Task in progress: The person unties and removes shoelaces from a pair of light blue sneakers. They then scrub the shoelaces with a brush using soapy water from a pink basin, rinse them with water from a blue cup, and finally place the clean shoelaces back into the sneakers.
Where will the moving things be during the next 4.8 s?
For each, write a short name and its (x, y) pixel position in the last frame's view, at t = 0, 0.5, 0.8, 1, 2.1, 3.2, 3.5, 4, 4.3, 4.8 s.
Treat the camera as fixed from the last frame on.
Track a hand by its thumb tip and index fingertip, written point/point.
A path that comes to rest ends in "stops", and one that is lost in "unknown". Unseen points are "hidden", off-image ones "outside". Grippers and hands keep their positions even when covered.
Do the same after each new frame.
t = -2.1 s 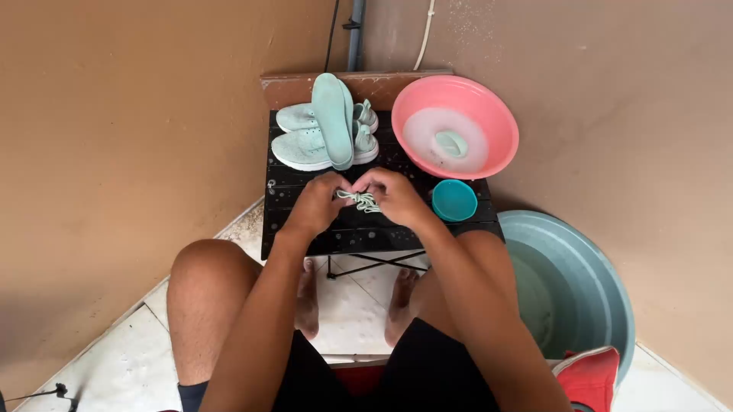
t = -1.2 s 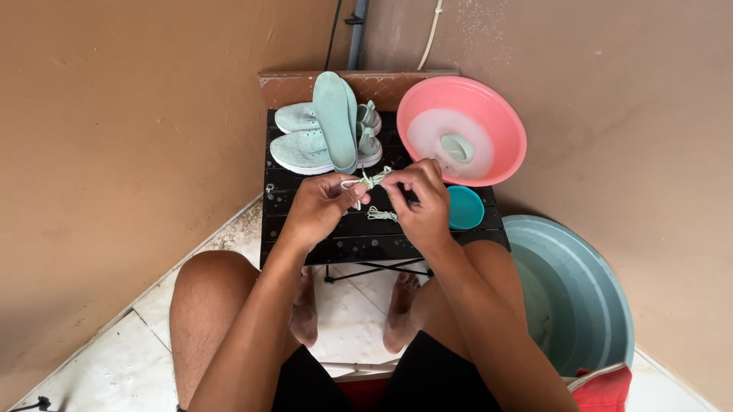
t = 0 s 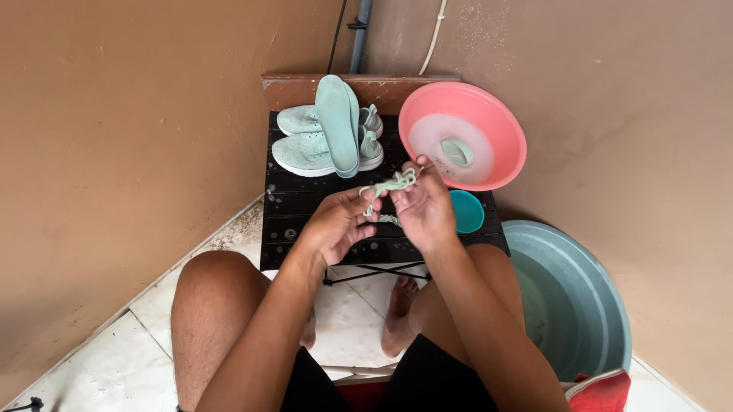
pale mint shoelace: (393, 183) (362, 172) (356, 192) (342, 177) (327, 215) (364, 189) (382, 197) (372, 190) (366, 203) (370, 199)
left hand: (376, 192)/(383, 191) (339, 168)/(346, 177) (348, 195)/(351, 185) (324, 173)/(321, 172) (298, 168)/(298, 149) (315, 172)/(293, 211) (321, 170)/(279, 208) (261, 162)/(268, 159) (279, 161)/(291, 167) (321, 166)/(323, 159)
right hand: (411, 177)/(417, 159) (407, 181)/(412, 168) (429, 164)/(435, 157) (435, 162)/(439, 155) (349, 227)/(348, 235) (495, 150)/(492, 140) (528, 157)/(526, 148) (509, 160)/(512, 150) (445, 168)/(444, 158) (430, 167)/(431, 159)

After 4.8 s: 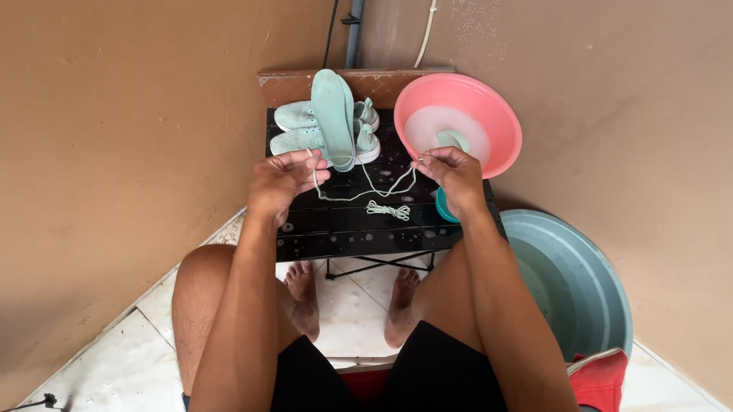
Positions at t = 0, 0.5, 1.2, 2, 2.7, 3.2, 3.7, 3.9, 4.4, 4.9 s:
pale mint shoelace: (366, 191) (370, 198) (365, 199) (374, 181) (355, 206) (352, 169) (349, 204) (349, 207) (335, 188) (315, 188)
left hand: (316, 160)/(319, 153) (381, 183)/(375, 161) (364, 177)/(362, 165) (375, 188)/(377, 195) (363, 192)/(363, 200) (345, 164)/(351, 184) (357, 154)/(367, 169) (355, 142)/(367, 154) (322, 125)/(335, 134) (293, 107)/(309, 118)
right hand: (424, 158)/(425, 150) (380, 172)/(376, 167) (381, 172)/(377, 170) (392, 164)/(389, 160) (366, 194)/(357, 178) (423, 160)/(418, 156) (384, 189)/(381, 179) (361, 212)/(364, 196) (332, 207)/(322, 197) (327, 232)/(323, 230)

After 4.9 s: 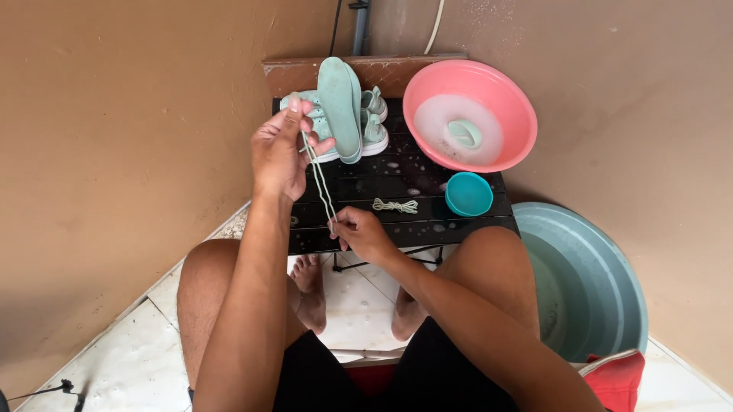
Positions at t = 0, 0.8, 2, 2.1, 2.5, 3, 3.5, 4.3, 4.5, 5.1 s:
pale mint shoelace: (320, 181) (347, 193) (397, 153) (392, 161) (350, 187) (353, 196) (314, 196) stops
pale mint shoelace: (395, 206) (395, 206) (395, 206) (395, 206) (395, 206) (395, 206) (384, 232) (388, 221) (392, 213) (399, 202)
left hand: (296, 98)/(313, 108) (369, 139)/(372, 154) (370, 171)/(375, 189) (360, 178)/(362, 193) (316, 188)/(316, 188) (311, 198)/(308, 196) (360, 212)/(362, 186) (355, 182)/(360, 188) (353, 181)/(361, 188) (352, 173)/(356, 162)
right hand: (333, 226)/(329, 223) (364, 153)/(355, 136) (430, 115)/(429, 111) (430, 126)/(431, 120) (397, 168)/(388, 167) (409, 177)/(407, 175) (386, 212)/(386, 208) (377, 202)/(375, 194) (380, 203)/(382, 196) (391, 181)/(383, 192)

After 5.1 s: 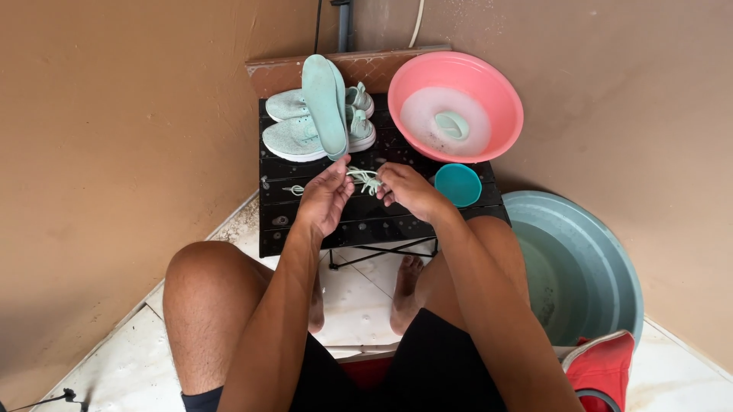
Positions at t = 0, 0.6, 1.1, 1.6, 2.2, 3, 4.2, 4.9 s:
pale mint shoelace: (364, 179) (370, 187) (358, 194) (359, 203) (364, 203) (367, 216) (365, 212) (365, 209)
left hand: (343, 167)/(347, 156) (374, 194)/(369, 176) (354, 205)/(346, 191) (350, 193)/(349, 188) (367, 198)/(352, 184) (357, 168)/(353, 164) (366, 162)/(374, 159) (357, 167)/(375, 167)
right hand: (381, 173)/(375, 184) (385, 158)/(382, 161) (444, 125)/(447, 120) (423, 138)/(414, 140) (368, 201)/(359, 178) (373, 168)/(370, 157) (366, 161)/(373, 162) (364, 163)/(367, 154)

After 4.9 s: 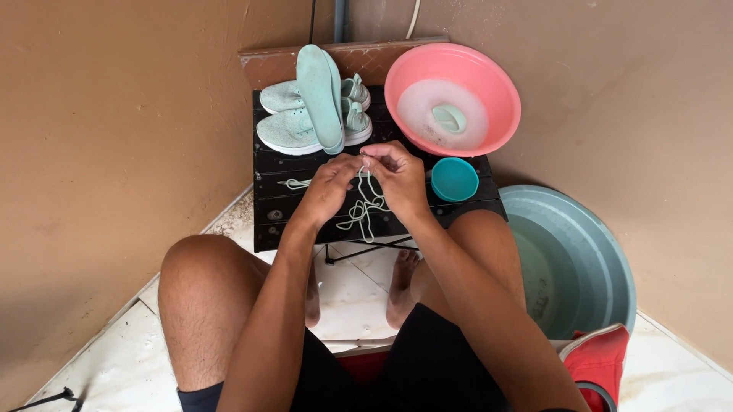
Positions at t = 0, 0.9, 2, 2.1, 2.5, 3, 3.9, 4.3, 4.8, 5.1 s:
pale mint shoelace: (362, 206) (355, 208) (353, 209) (368, 209) (368, 205) (392, 154) (388, 153) (382, 151) (388, 154) (392, 187)
left hand: (354, 163)/(372, 163) (364, 173)/(368, 189) (354, 171)/(356, 192) (353, 170)/(355, 192) (361, 173)/(358, 196) (348, 171)/(350, 178) (316, 145)/(328, 161) (255, 129)/(294, 129) (321, 161)/(330, 171) (372, 193)/(379, 161)
right hand: (361, 158)/(363, 149) (376, 167)/(374, 162) (367, 166)/(364, 166) (369, 162)/(365, 161) (366, 160)/(357, 159) (428, 127)/(420, 124) (431, 130)/(423, 129) (430, 132)/(423, 131) (434, 129)/(426, 127) (402, 142)/(395, 142)

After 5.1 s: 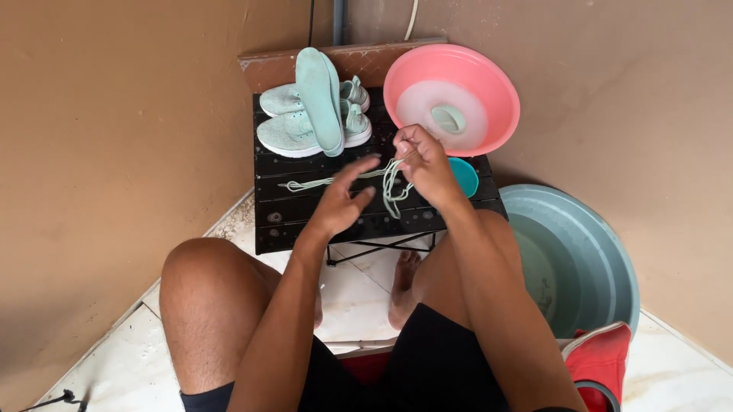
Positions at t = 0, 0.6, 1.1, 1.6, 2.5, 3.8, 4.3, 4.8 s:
pale mint shoelace: (392, 185) (378, 188) (367, 194) (363, 202) (346, 212) (358, 183) (364, 185) (362, 196)
left hand: (372, 192)/(378, 160) (378, 174)/(381, 180) (350, 166)/(363, 169) (348, 171)/(365, 184) (334, 186)/(342, 179) (354, 151)/(342, 141) (371, 164)/(364, 155) (372, 171)/(364, 176)
right hand: (401, 141)/(394, 141) (391, 145)/(384, 145) (368, 154)/(367, 148) (364, 164)/(364, 157) (354, 232)/(354, 232) (361, 167)/(362, 157) (364, 162)/(372, 138) (361, 175)/(358, 165)

